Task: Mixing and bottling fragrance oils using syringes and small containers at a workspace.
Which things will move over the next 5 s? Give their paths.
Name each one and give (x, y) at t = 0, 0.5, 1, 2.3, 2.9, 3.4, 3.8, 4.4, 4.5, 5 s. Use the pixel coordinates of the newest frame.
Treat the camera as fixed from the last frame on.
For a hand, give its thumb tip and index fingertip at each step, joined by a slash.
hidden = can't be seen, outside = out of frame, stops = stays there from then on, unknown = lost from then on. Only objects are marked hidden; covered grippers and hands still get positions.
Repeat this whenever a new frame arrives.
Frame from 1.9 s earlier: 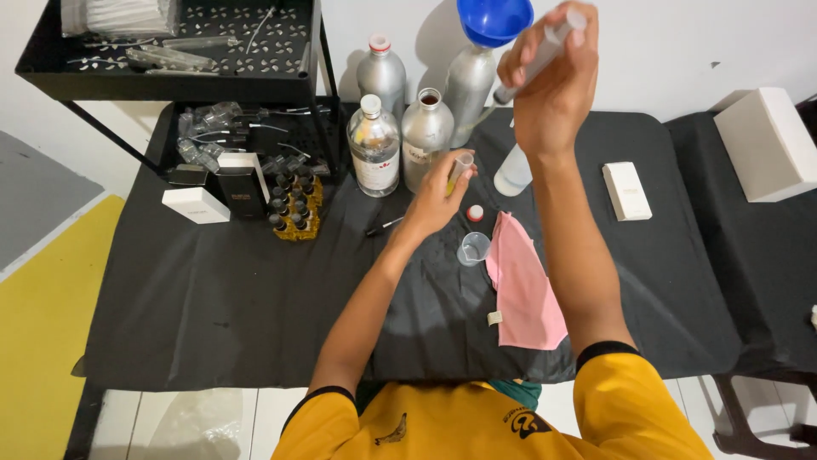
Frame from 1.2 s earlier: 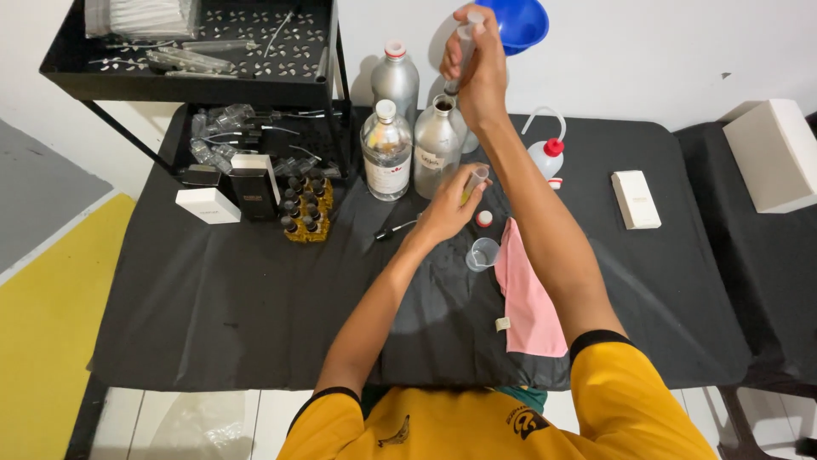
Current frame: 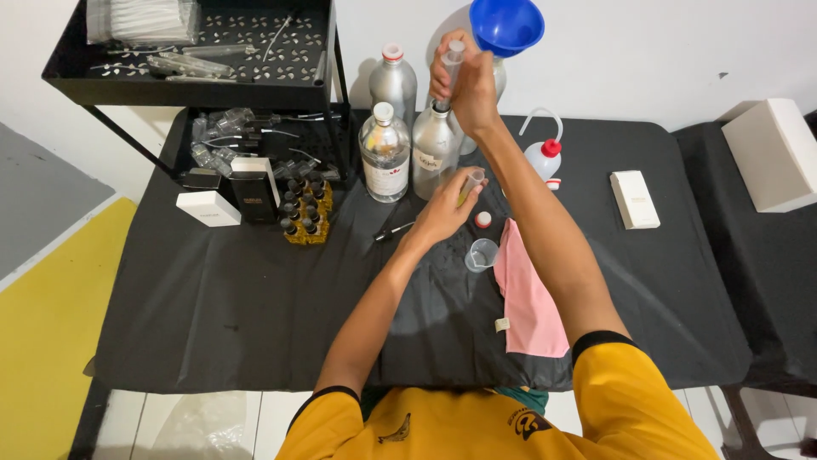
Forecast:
plastic syringe with long needle: (449, 72) (448, 64) (455, 65) (547, 96) (511, 113) (511, 108) (540, 40) (471, 44) (467, 52) (535, 58)
left hand: (476, 188)/(482, 174) (479, 191)/(484, 176) (476, 192)/(483, 178) (468, 179)/(474, 164) (470, 181)/(481, 158) (468, 180)/(478, 156) stops
right hand: (467, 45)/(443, 57) (454, 40)/(439, 56) (467, 28)/(442, 77) (625, 47)/(539, 109) (535, 73)/(502, 126) (536, 68)/(501, 117) outside/(530, 41) outside/(462, 34) (477, 17)/(457, 42) (567, 49)/(553, 32)

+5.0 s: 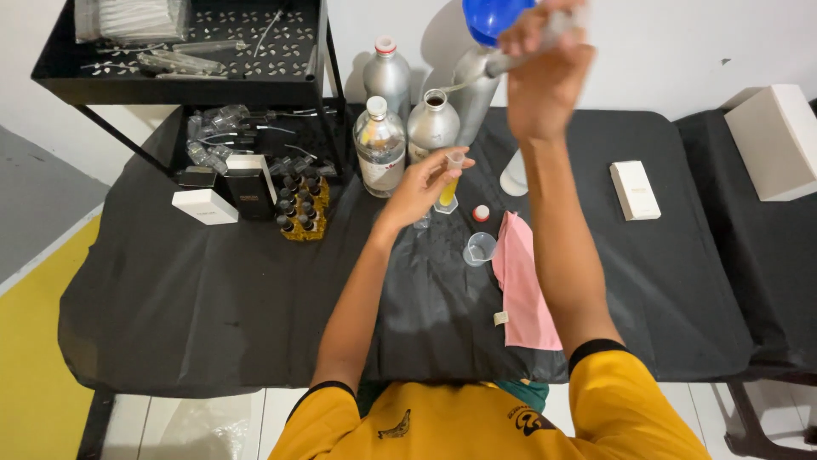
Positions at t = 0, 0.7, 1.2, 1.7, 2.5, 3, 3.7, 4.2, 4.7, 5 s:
plastic syringe with long needle: (523, 49) (551, 179) (517, 215) (516, 209) (515, 195) stops
plastic graduated cylinder: (451, 181) (443, 178) (460, 183) (467, 187) (507, 153) (510, 160) (515, 160) (518, 158) (518, 153) (522, 149)
clear plastic measuring beaker: (479, 249) (479, 249) (479, 249) (479, 249) (484, 249) (456, 181) (468, 168) stops
left hand: (457, 171)/(467, 152) (447, 162)/(455, 143) (468, 176)/(471, 152) (478, 182)/(473, 151) (477, 271)/(484, 241) (460, 204)/(453, 174) (474, 194)/(466, 161) (471, 186)/(470, 142) stops
right hand: (556, 39)/(542, 22) (535, 169)/(541, 149) (499, 210)/(494, 197) (465, 199)/(469, 180) (496, 165)/(509, 144) (503, 170)/(520, 139) (510, 168)/(507, 142) (512, 167)/(518, 146) (512, 159)/(513, 140) (515, 155)/(515, 138)

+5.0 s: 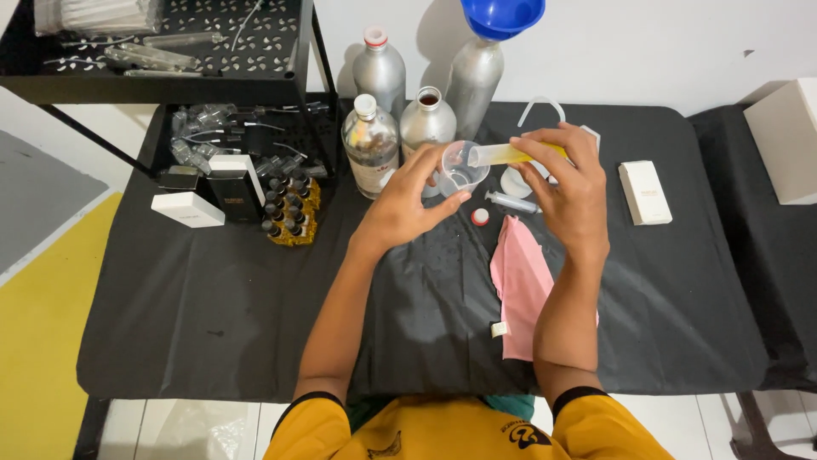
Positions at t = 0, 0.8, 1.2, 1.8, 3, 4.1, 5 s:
plastic graduated cylinder: (521, 152) (524, 148) (523, 150) (523, 150) (525, 147) (520, 152) (463, 185)
clear plastic measuring beaker: (461, 169) (464, 170) (464, 170) (466, 172) (464, 171) (463, 172) (443, 158)
left hand: (466, 194)/(464, 145) (468, 196)/(466, 148) (468, 198)/(466, 149) (468, 198)/(468, 151) (467, 196)/(467, 145) (465, 197)/(465, 149) (442, 181)/(435, 123)
right hand: (514, 159)/(513, 140) (515, 154)/(515, 138) (515, 155)/(514, 138) (514, 154)/(513, 137) (518, 150)/(514, 135) (513, 156)/(512, 139) (462, 193)/(463, 170)

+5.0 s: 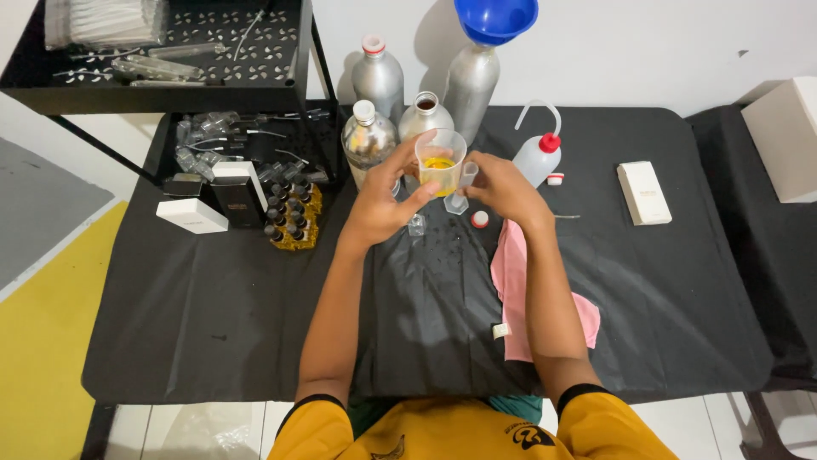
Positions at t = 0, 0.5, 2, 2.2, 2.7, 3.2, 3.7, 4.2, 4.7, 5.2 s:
plastic graduated cylinder: (462, 188) (460, 189) (454, 206) stops
squeeze wash bottle with red cap: (535, 162) (535, 162) (535, 162) (535, 162) (535, 162) (531, 168) (560, 140) (522, 170) (514, 177) (510, 179)
left hand: (440, 184)/(432, 126) (434, 181)/(436, 128) (432, 176)/(438, 132) (432, 176)/(439, 132) (428, 182)/(430, 132) (433, 179)/(433, 129) (437, 182)/(437, 131) (441, 185)/(448, 133) stops
right hand: (461, 196)/(462, 173) (465, 194)/(463, 175) outside outside (567, 205)/(606, 136) (516, 191)/(545, 143) (546, 158)/(594, 112) (509, 197)/(537, 133) (502, 190)/(526, 145) (499, 193)/(522, 139)

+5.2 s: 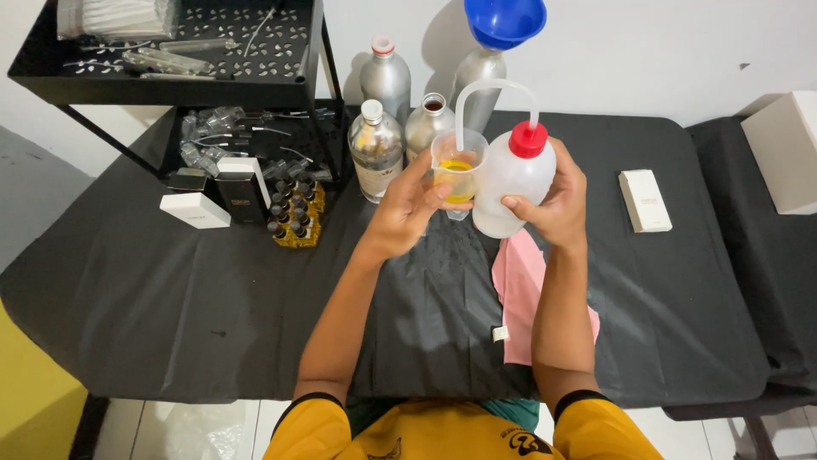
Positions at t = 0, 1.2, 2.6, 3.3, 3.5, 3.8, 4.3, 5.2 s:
clear plastic measuring beaker: (458, 165) (452, 165) (450, 159) (448, 158) (449, 157) (451, 159) (468, 171) (492, 168)
squeeze wash bottle with red cap: (514, 181) (511, 184) (538, 165) (528, 157) (523, 158) (526, 162) (527, 184) (527, 184)
left hand: (446, 185)/(451, 132) (441, 185)/(450, 131) (440, 182)/(444, 127) (442, 181)/(445, 126) (443, 182)/(447, 126) (442, 181)/(444, 129) (459, 193)/(466, 148) (426, 223)/(420, 211)
right hand: (504, 194)/(528, 141) (501, 191)/(524, 144) (529, 173)/(565, 125) (514, 166)/(552, 120) (510, 171)/(545, 129) (509, 174)/(549, 135) (481, 213)/(494, 145) (473, 196)/(495, 139)

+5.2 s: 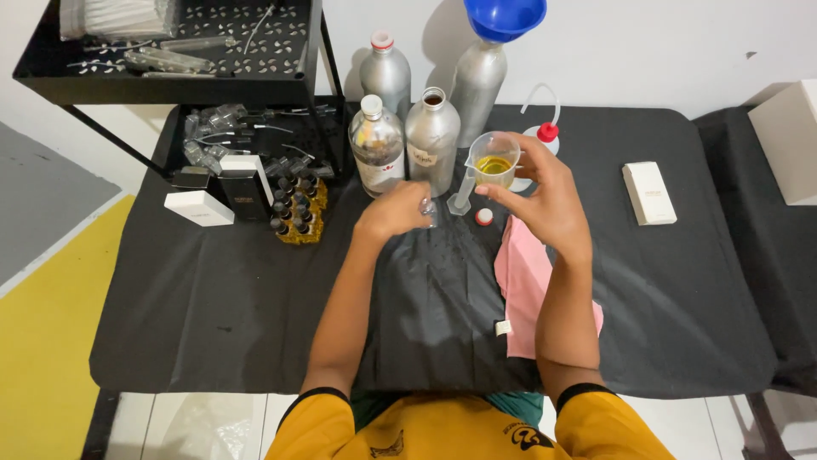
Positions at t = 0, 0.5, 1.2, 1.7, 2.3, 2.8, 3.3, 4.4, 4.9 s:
clear plastic measuring beaker: (493, 162) (513, 148) (509, 154) (510, 151) stops
small clear glass perfume bottle: (428, 211) (447, 184) (463, 184) stops
left hand: (429, 219)/(422, 207) (453, 195)/(457, 173) (464, 194)/(471, 168) stops
right hand: (474, 191)/(496, 133) (490, 172)/(534, 125) (491, 179)/(536, 129) (494, 173)/(533, 131) (495, 170)/(530, 123) stops

